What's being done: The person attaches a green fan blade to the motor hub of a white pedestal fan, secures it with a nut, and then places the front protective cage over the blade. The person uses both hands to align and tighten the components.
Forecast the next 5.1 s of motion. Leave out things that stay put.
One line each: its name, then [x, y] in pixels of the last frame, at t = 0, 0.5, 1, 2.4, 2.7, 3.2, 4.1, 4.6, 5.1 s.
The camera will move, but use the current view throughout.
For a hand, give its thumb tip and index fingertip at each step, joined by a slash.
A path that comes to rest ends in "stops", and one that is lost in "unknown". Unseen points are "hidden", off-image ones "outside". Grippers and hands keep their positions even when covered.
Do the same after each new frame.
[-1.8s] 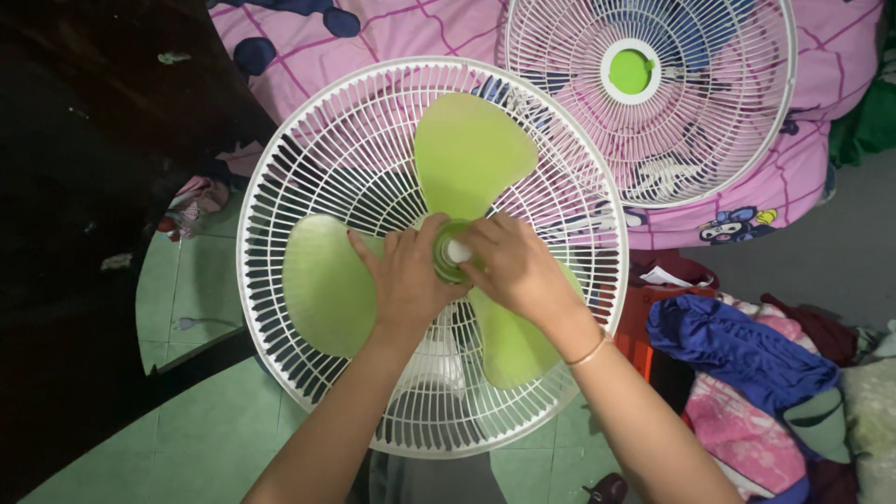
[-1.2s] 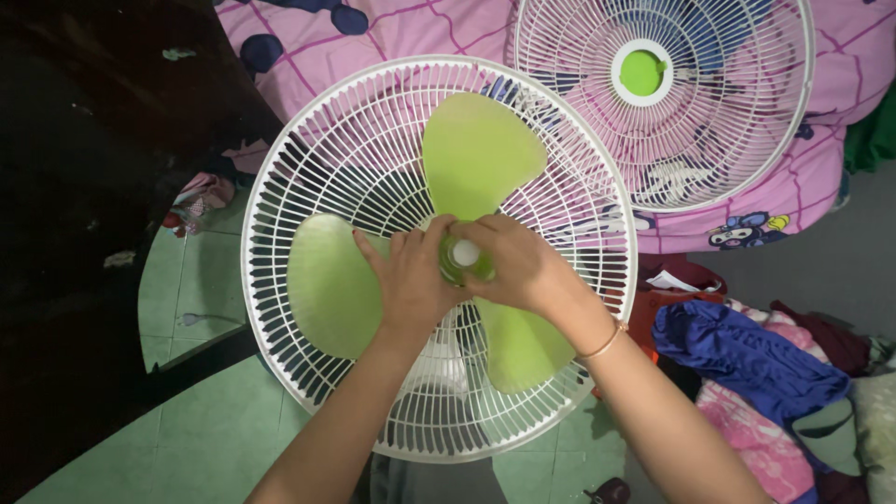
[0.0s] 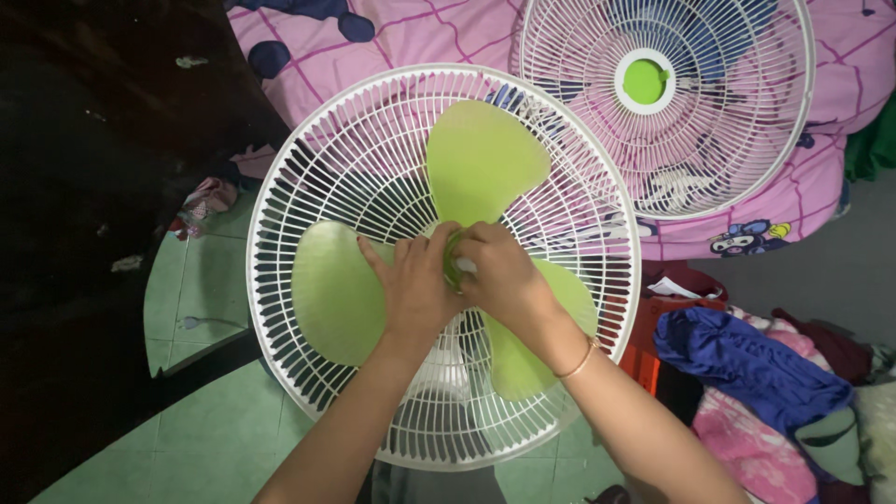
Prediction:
white plastic blade nut: [468, 262] [469, 260] [472, 262] hidden hidden hidden [509, 228] [464, 230] [451, 253]
right hand: [465, 274]/[460, 257] [478, 269]/[475, 250] [471, 269]/[489, 253] [487, 255]/[498, 245] [474, 259]/[489, 265] [474, 261]/[489, 259] [523, 214]/[499, 203] [481, 267]/[449, 224] [470, 275]/[446, 252]

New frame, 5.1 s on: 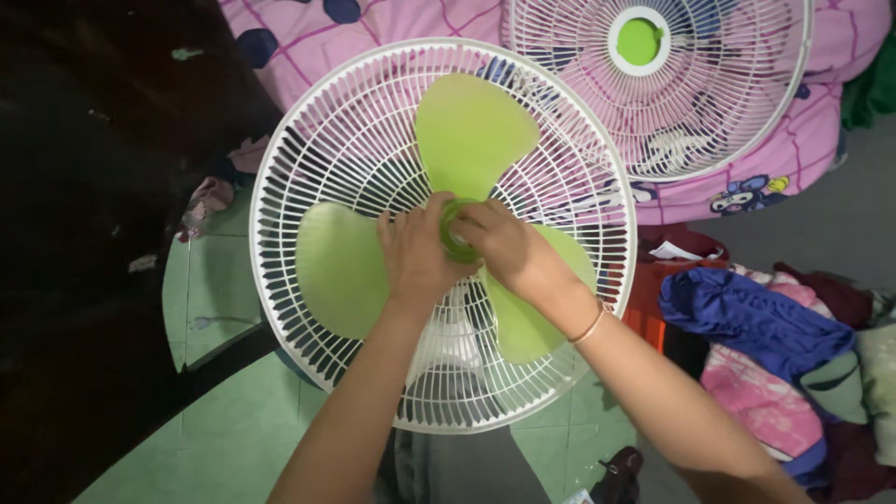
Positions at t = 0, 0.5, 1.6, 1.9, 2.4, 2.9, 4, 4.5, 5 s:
right hand: [482, 251]/[458, 230] [457, 243]/[466, 228] [463, 240]/[472, 217] [468, 249]/[478, 222] [457, 241]/[474, 221] [475, 249]/[457, 227] [474, 248]/[458, 233] [472, 247]/[457, 233] [465, 248]/[461, 234]

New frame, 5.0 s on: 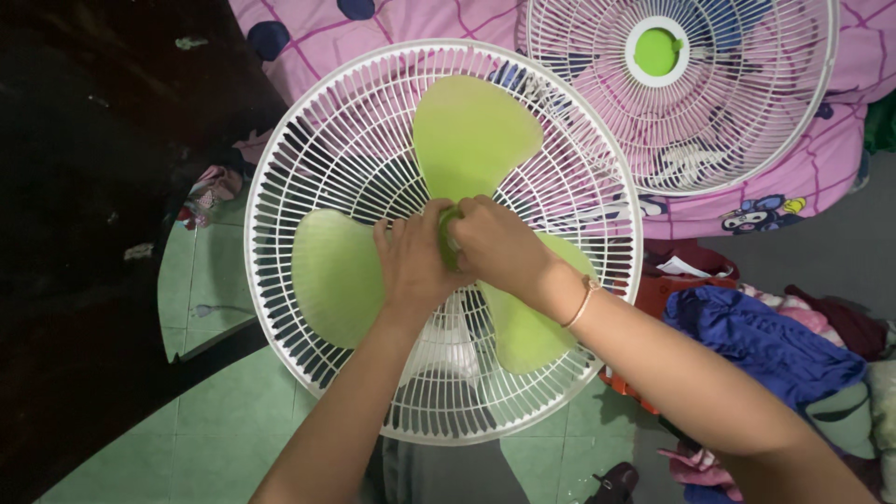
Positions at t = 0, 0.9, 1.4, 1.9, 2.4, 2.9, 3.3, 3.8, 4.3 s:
right hand: [466, 253]/[463, 238] [477, 251]/[459, 231] [471, 251]/[468, 242] [480, 253]/[458, 233] [467, 254]/[459, 228] [470, 249]/[467, 226] [458, 247]/[470, 224] [457, 252]/[473, 222] [474, 258]/[463, 227]

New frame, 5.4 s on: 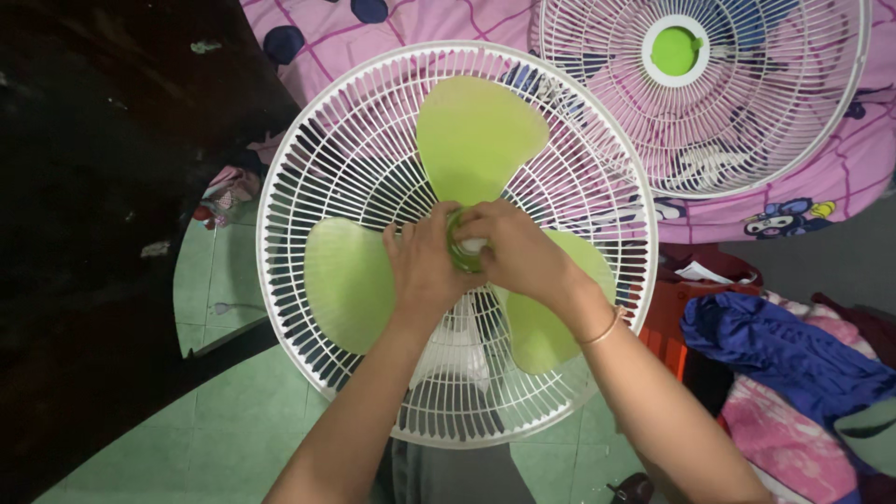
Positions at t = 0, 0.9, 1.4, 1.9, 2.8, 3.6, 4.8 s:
right hand: [475, 255]/[462, 232] [470, 246]/[480, 233] [476, 252]/[475, 236] [478, 252]/[477, 241] [477, 254]/[470, 243] [471, 255]/[478, 227] [502, 232]/[505, 226]

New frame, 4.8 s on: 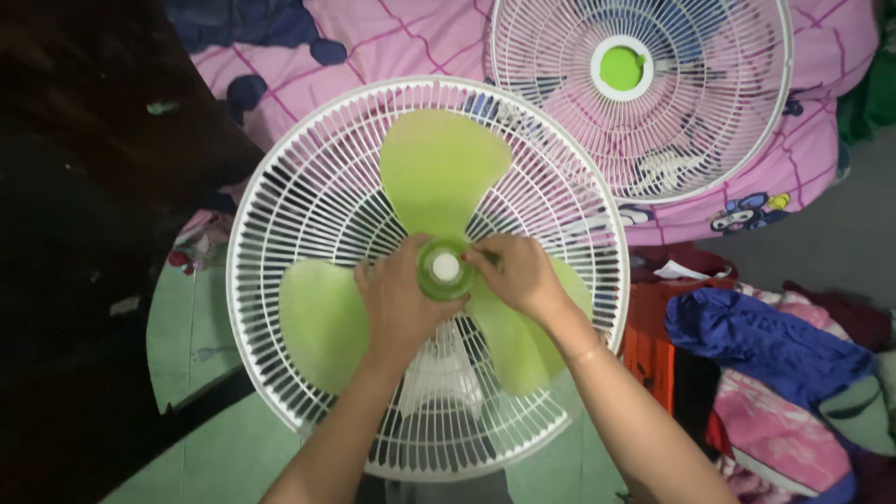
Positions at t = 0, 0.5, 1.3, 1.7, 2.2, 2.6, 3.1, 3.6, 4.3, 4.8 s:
left hand: [466, 304]/[430, 240] [467, 302]/[428, 236] [466, 311]/[414, 225] [462, 302]/[421, 224] [464, 307]/[432, 240] stops
right hand: [470, 256]/[473, 250] [471, 258]/[475, 250] [470, 261]/[476, 252] [467, 261]/[472, 262] [445, 269]/[459, 245] [440, 275]/[442, 257] [454, 281]/[434, 269] [445, 278]/[447, 263] [452, 280]/[446, 265] [452, 288]/[438, 265]

